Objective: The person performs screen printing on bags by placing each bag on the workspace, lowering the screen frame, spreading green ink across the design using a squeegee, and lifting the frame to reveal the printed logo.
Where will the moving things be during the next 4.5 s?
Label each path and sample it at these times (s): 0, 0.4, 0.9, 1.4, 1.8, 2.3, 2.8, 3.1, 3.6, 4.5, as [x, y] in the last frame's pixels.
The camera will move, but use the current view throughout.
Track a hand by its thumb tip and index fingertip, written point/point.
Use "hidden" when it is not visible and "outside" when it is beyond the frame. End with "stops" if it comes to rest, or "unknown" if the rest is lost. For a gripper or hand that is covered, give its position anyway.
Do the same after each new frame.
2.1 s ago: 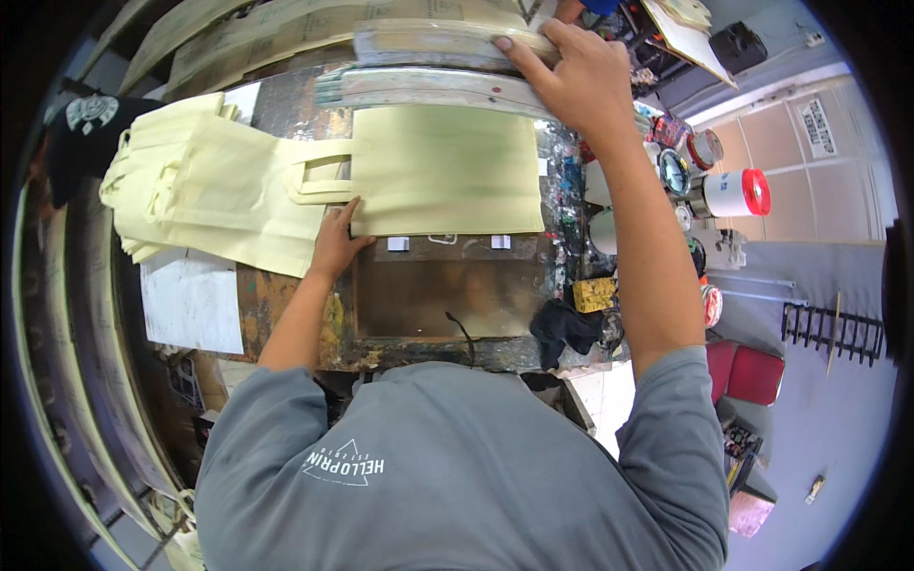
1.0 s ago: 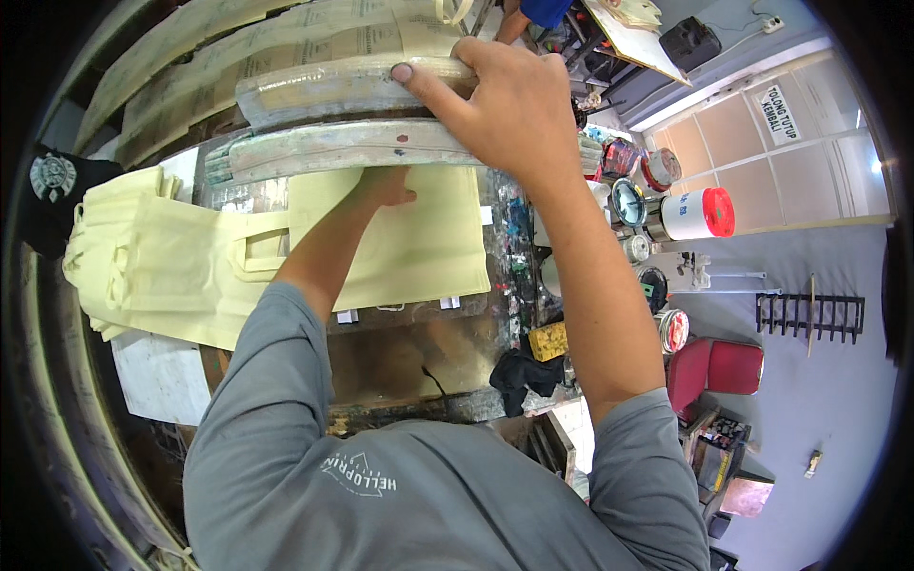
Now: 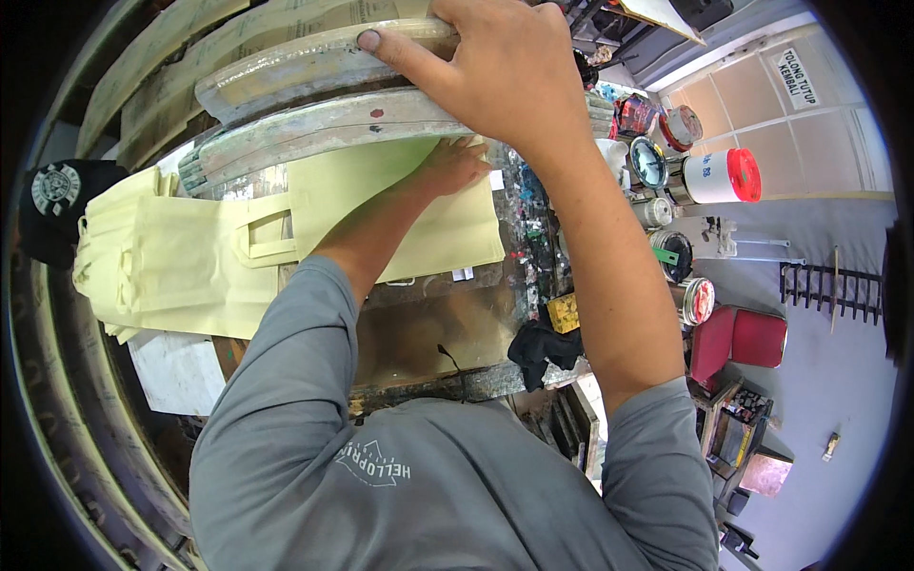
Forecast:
screen printing frame with green ink: [374, 121] [380, 119] [380, 188] [398, 195] [396, 195] [399, 199] [399, 199] [399, 199] [399, 199] [390, 201]
wooden squeegee: [350, 64] [342, 68] [388, 226] [408, 257] [396, 168] [379, 102] [391, 128] [391, 146] [401, 217] [406, 280]
pale yellow tote bag: [396, 214] [301, 212] stops
left hand: [485, 172]/[500, 157] [453, 211]/[435, 175] [269, 299]/[323, 275] [300, 296]/[346, 284] [297, 310]/[343, 298] [333, 234]/[306, 243] [373, 140]/[339, 134] [376, 154]/[343, 147] [388, 232]/[354, 222] [346, 318]/[307, 285]
right hand: [379, 38]/[456, 40] [373, 54]/[449, 38] [423, 228]/[426, 197] [436, 267]/[432, 241] [421, 176]/[414, 161] [411, 112]/[404, 86] [412, 133]/[404, 122] [413, 139]/[405, 128] [428, 218]/[419, 207] [408, 297]/[431, 266]

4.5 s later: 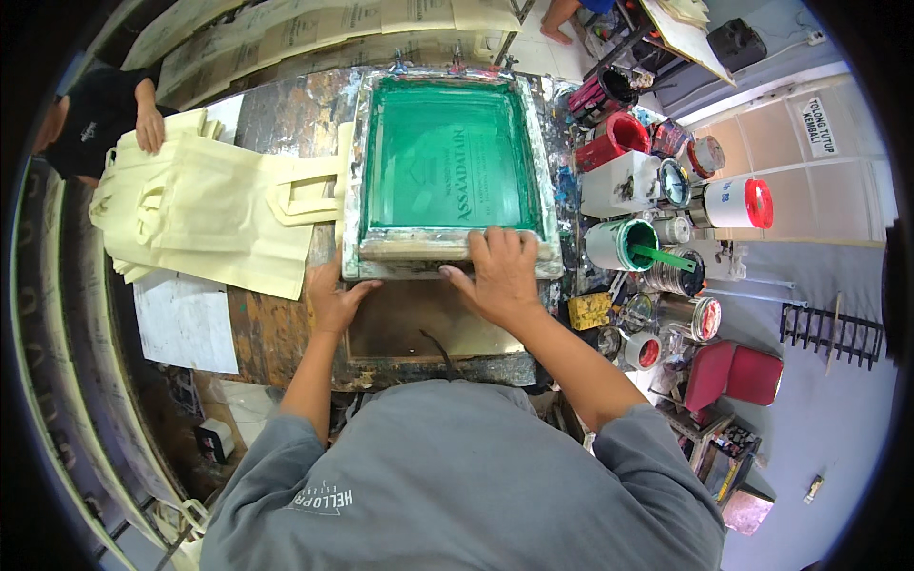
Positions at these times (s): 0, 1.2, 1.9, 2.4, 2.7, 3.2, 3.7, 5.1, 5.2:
screen printing frame with green ink: [450, 171] [432, 98] [459, 73] [424, 72] [436, 157] [449, 170] stops
wooden squeegee: [450, 248] [456, 53] [443, 26] [450, 32] [452, 159] [452, 232] [443, 101] [447, 233] [447, 234]
pale yellow tote bag: [340, 188] [323, 192] [48, 206] [48, 206] [48, 206] [48, 206] [48, 206] hidden hidden
pale yellow tote bag: hidden [455, 197] [436, 187] [435, 184] [346, 187] stops
left hand: [377, 280]/[345, 241] [203, 206]/[192, 196] [494, 301]/[482, 242] [497, 288]/[476, 225] [273, 231]/[357, 205] [329, 256]/[378, 257] [346, 261]/[380, 293] [434, 242]/[407, 216] [432, 259]/[407, 215]
right hand: [450, 265]/[476, 239] [472, 51]/[535, 63] [465, 15]/[525, 25] [472, 24]/[525, 32] [490, 185]/[498, 141] [476, 241]/[478, 218] [469, 117]/[466, 90] [468, 252]/[467, 225] [467, 253]/[468, 224]

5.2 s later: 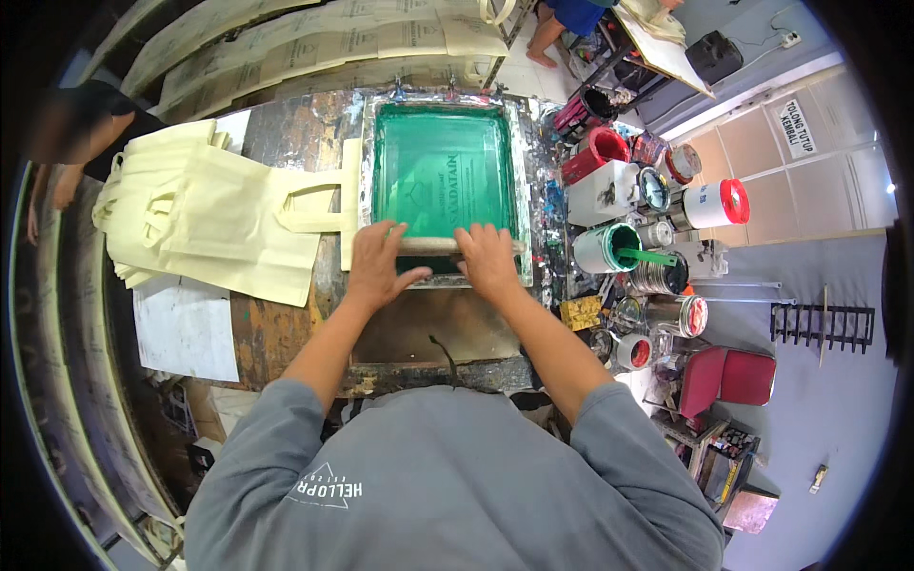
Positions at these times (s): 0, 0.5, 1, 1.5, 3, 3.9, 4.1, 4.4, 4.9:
screen printing frame with green ink: [446, 190] [451, 172] [461, 106] [455, 100] [442, 172] [443, 185] stops
wooden squeegee: [441, 246] [450, 229] [458, 55] [462, 51] [451, 195] [458, 225] [451, 191] [429, 149] [435, 109]
pale yellow tote bag: [348, 203] [348, 203] [416, 193] [371, 183] [59, 155] [59, 155] [59, 155] [59, 155] hidden
left hand: [428, 269]/[404, 228] [370, 266]/[343, 238] [354, 244]/[325, 243] [258, 175]/[256, 161] [280, 246]/[355, 238] [322, 270]/[378, 270] [321, 275]/[375, 275] [323, 275]/[373, 283] [430, 121]/[410, 89]
right hand: [460, 264]/[460, 237] [445, 249]/[478, 222] [460, 49]/[514, 59] [464, 44]/[511, 50] [477, 218]/[484, 181] [478, 229]/[475, 212] [471, 194]/[465, 174] [448, 153]/[439, 132] [460, 130]/[457, 105]

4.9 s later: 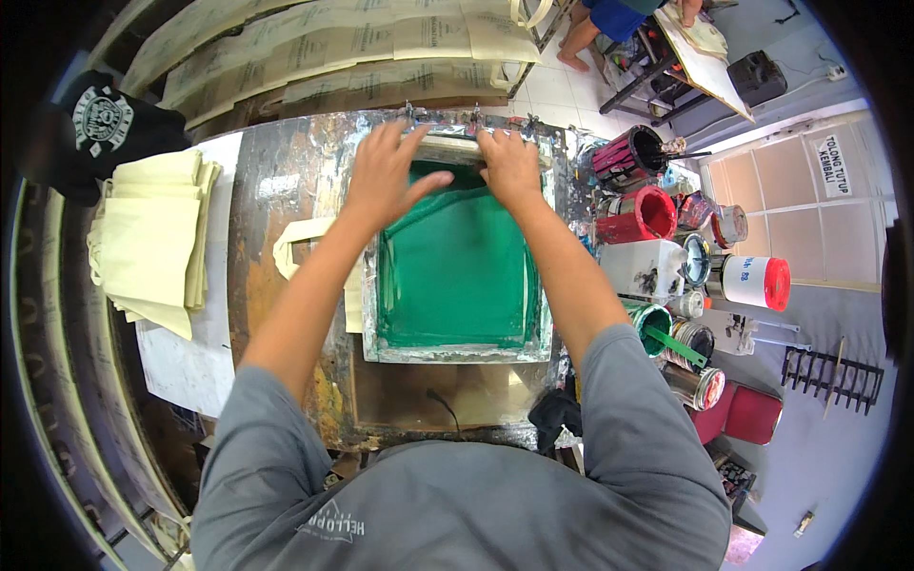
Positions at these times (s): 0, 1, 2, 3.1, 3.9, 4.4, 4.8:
screen printing frame with green ink: [457, 248] [457, 248] [470, 204] [495, 204] [463, 183] [459, 258] [460, 253]
wooden squeegee: [454, 148] [455, 312] [475, 161] [502, 156] [457, 147] [465, 282] [460, 323]
pale yellow tote bag: [351, 278] [351, 278] [448, 270] [230, 309] outside stops
pale yellow tote bag: hidden hidden hidden [456, 326] [447, 272] [350, 269] [350, 269]
left hand: [447, 172]/[423, 128] [441, 335]/[413, 291] [363, 301]/[336, 293] [210, 263]/[190, 261] [509, 363]/[500, 304] [321, 345]/[385, 330] [337, 338]/[390, 327]
right hand: [483, 169]/[481, 140] [478, 324]/[476, 300] [473, 156]/[556, 145] [495, 148]/[564, 131] [473, 117]/[545, 110] [492, 307]/[496, 270] [484, 334]/[477, 313]

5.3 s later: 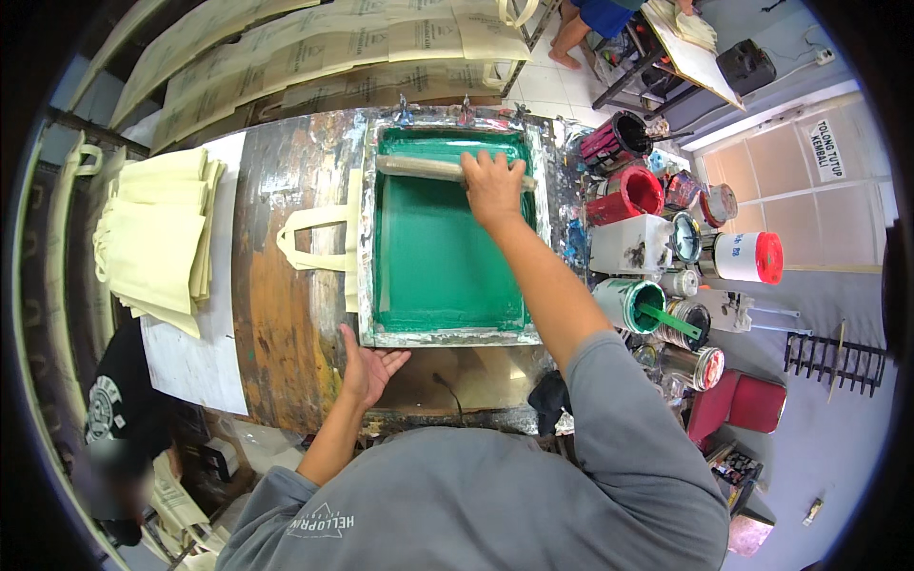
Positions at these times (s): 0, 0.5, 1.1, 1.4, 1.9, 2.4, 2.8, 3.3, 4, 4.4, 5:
screen printing frame with green ink: [453, 234] [454, 234] [454, 234] [454, 234] [456, 242] [455, 204] [453, 162] [424, 173] [429, 156] [423, 166] [453, 187]
wooden squeegee: [454, 171] [444, 134] [452, 234] [449, 301] [451, 316] [456, 149] [449, 103] [435, 101] [461, 101] [438, 108] [456, 115]
pale yellow tote bag: [351, 240] [351, 240] [351, 240] [351, 240] [351, 240] [351, 240] [453, 232] [200, 361] [164, 530] stops
pale yellow tote bag: [154, 243] [154, 243] [154, 243] [154, 243] [154, 243] [154, 243] [154, 243] [154, 243] [151, 244] [153, 237] [396, 234]
left hand: [341, 321]/[395, 330] [444, 144]/[414, 117] [444, 244]/[406, 233] [442, 314]/[405, 302] [381, 337]/[356, 302] [361, 249]/[317, 230] [361, 259]/[343, 248] [145, 338]/[135, 316] [206, 256]/[186, 251] [189, 267]/[181, 266] [484, 217]/[469, 206]
right hand: [472, 184]/[467, 165] [472, 153]/[468, 127] [472, 245]/[467, 221] [472, 308]/[464, 289] [470, 323]/[461, 307] [459, 158]/[513, 132] [453, 101]/[512, 85] [485, 111]/[535, 106] [505, 102]/[543, 83] [483, 107]/[530, 91] [466, 114]/[520, 97]

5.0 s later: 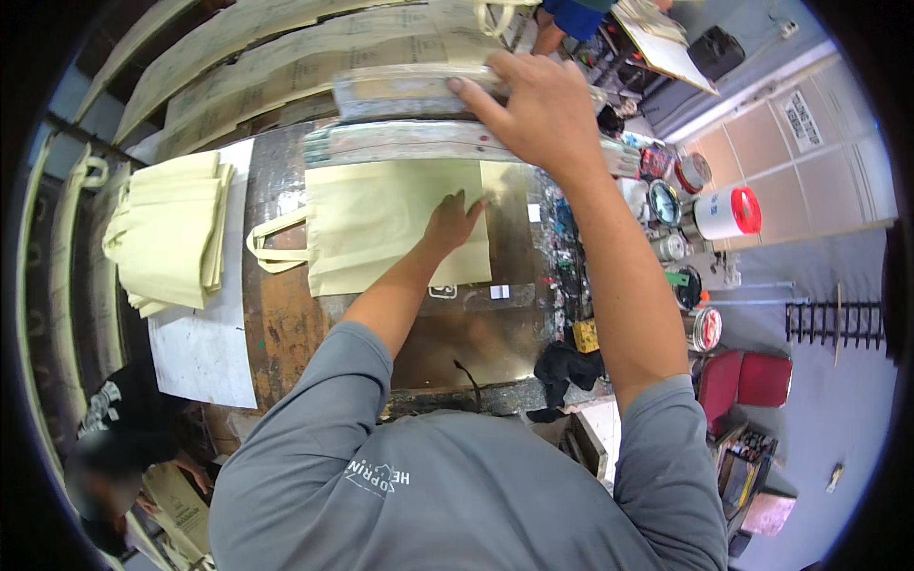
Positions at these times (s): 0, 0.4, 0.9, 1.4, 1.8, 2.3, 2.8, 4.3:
screen printing frame with green ink: [450, 143] [464, 143] [450, 157] [426, 179] [448, 217] [448, 215] [450, 210] [454, 202]
wooden squeegee: [450, 91] [449, 91] [435, 105] [431, 127] [455, 243] [451, 204] [447, 148] [459, 257]
pale yellow tote bag: [397, 226] [420, 221] [439, 225] [350, 231] stops
left hand: [477, 203]/[463, 196] [494, 327]/[481, 265] [519, 333]/[502, 270] [377, 262]/[396, 215] [335, 297]/[389, 295] [346, 304]/[394, 310] [430, 192]/[404, 157] [379, 285]/[351, 256]
right hand: [457, 88]/[498, 77] [464, 80]/[507, 82] [463, 90]/[489, 73] [465, 134]/[502, 113] [482, 266]/[478, 229] [470, 218]/[468, 201] [467, 161]/[462, 136] [459, 275]/[488, 246]

